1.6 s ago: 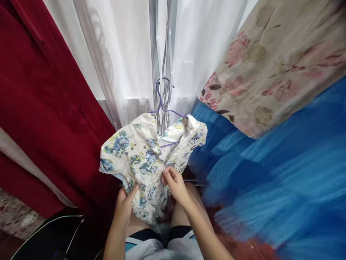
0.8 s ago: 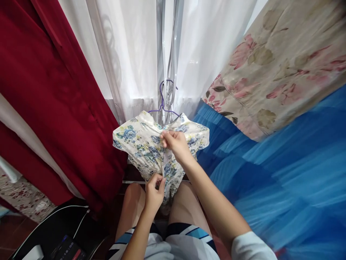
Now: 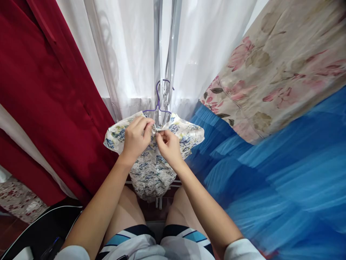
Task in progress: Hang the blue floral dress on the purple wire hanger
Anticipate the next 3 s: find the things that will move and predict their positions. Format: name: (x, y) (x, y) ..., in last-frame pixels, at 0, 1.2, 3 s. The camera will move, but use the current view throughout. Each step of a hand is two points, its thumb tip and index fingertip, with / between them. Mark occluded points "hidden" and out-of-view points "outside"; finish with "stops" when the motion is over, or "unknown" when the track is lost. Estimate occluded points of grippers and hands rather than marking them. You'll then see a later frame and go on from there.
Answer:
white dress with blue flowers: (154, 159) (166, 206) (164, 162)
left hand: (153, 124)/(154, 125) (164, 181)/(170, 177) (134, 119)/(135, 119)
right hand: (157, 135)/(159, 141) (171, 181)/(169, 187) (212, 134)/(201, 140)

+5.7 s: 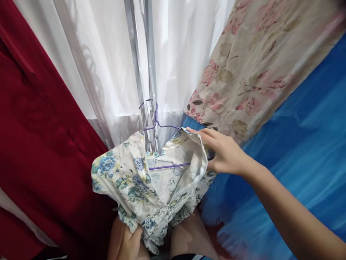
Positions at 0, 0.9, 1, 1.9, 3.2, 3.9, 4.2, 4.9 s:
white dress with blue flowers: (149, 191) (151, 184) (151, 184) (157, 175) (174, 171) (177, 168) (183, 166) (167, 220)
left hand: (145, 220)/(143, 207) (149, 235)/(145, 218) (145, 230)/(141, 216) (163, 216)/(165, 222) (136, 166)/(136, 172) (160, 183)/(163, 185) (180, 197)/(186, 191) unknown
right hand: (200, 160)/(189, 134) (162, 199)/(163, 209) (163, 199)/(165, 209) (163, 152)/(163, 160) (184, 170)/(186, 176) (178, 184)/(179, 182) (176, 172)/(169, 184) (184, 194)/(177, 186)

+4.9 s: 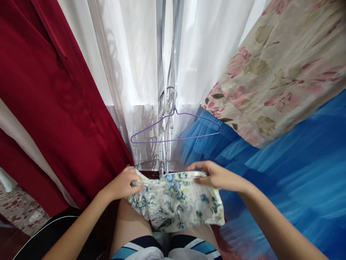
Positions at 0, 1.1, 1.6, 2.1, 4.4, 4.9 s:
white dress with blue flowers: (176, 202) (164, 163) (182, 170) (174, 165) (163, 175) (155, 171)
purple wire hanger: (176, 124) (177, 122) (175, 125) (164, 128) stops
right hand: (195, 183)/(188, 175) (209, 140)/(205, 131) unknown

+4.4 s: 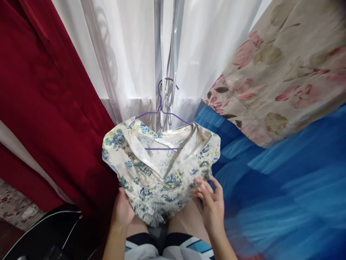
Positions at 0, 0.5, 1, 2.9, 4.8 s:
white dress with blue flowers: (159, 175) (152, 170) (154, 161) (169, 212) (163, 170)
left hand: (137, 187)/(138, 178) (142, 191)/(137, 182) (164, 190)/(167, 190) (181, 179)/(182, 182) (129, 118)/(127, 118)
right hand: (201, 187)/(207, 182) (163, 180)/(165, 190) (164, 172)/(164, 180) (175, 194)/(177, 200) (215, 134)/(210, 147)

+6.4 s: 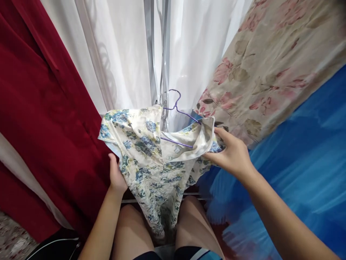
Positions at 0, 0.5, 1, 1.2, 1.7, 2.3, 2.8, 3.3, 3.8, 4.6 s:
white dress with blue flowers: (157, 166) (161, 178) (161, 178) (162, 179) (169, 164) (174, 171) (171, 165) (187, 181) (187, 172) (196, 202)
purple wire hanger: (175, 121) (168, 136) stops
right hand: (204, 151)/(207, 130) (207, 160)/(205, 133) (164, 197)/(163, 204) (168, 195)/(171, 206) (178, 169)/(176, 175) (176, 147)/(176, 153) (177, 165)/(179, 173) (205, 178)/(207, 184) (189, 172)/(174, 175) (209, 189)/(212, 192)

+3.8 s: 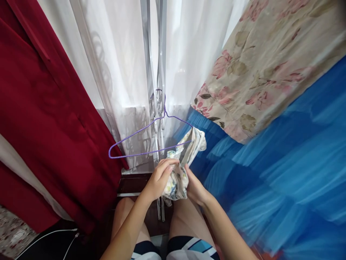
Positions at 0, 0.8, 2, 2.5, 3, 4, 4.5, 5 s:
white dress with blue flowers: (181, 165) (189, 192) (165, 164) (164, 165) (162, 167) (152, 173) (146, 176) (147, 167)
purple wire hanger: (161, 131) (161, 131) (166, 125) (165, 125) (163, 125) hidden hidden (154, 126)
left hand: (172, 167)/(181, 163) (160, 182)/(160, 186) (131, 140)/(132, 140) unknown
right hand: (183, 164)/(168, 168) (201, 181)/(205, 183) (197, 139)/(207, 121) unknown

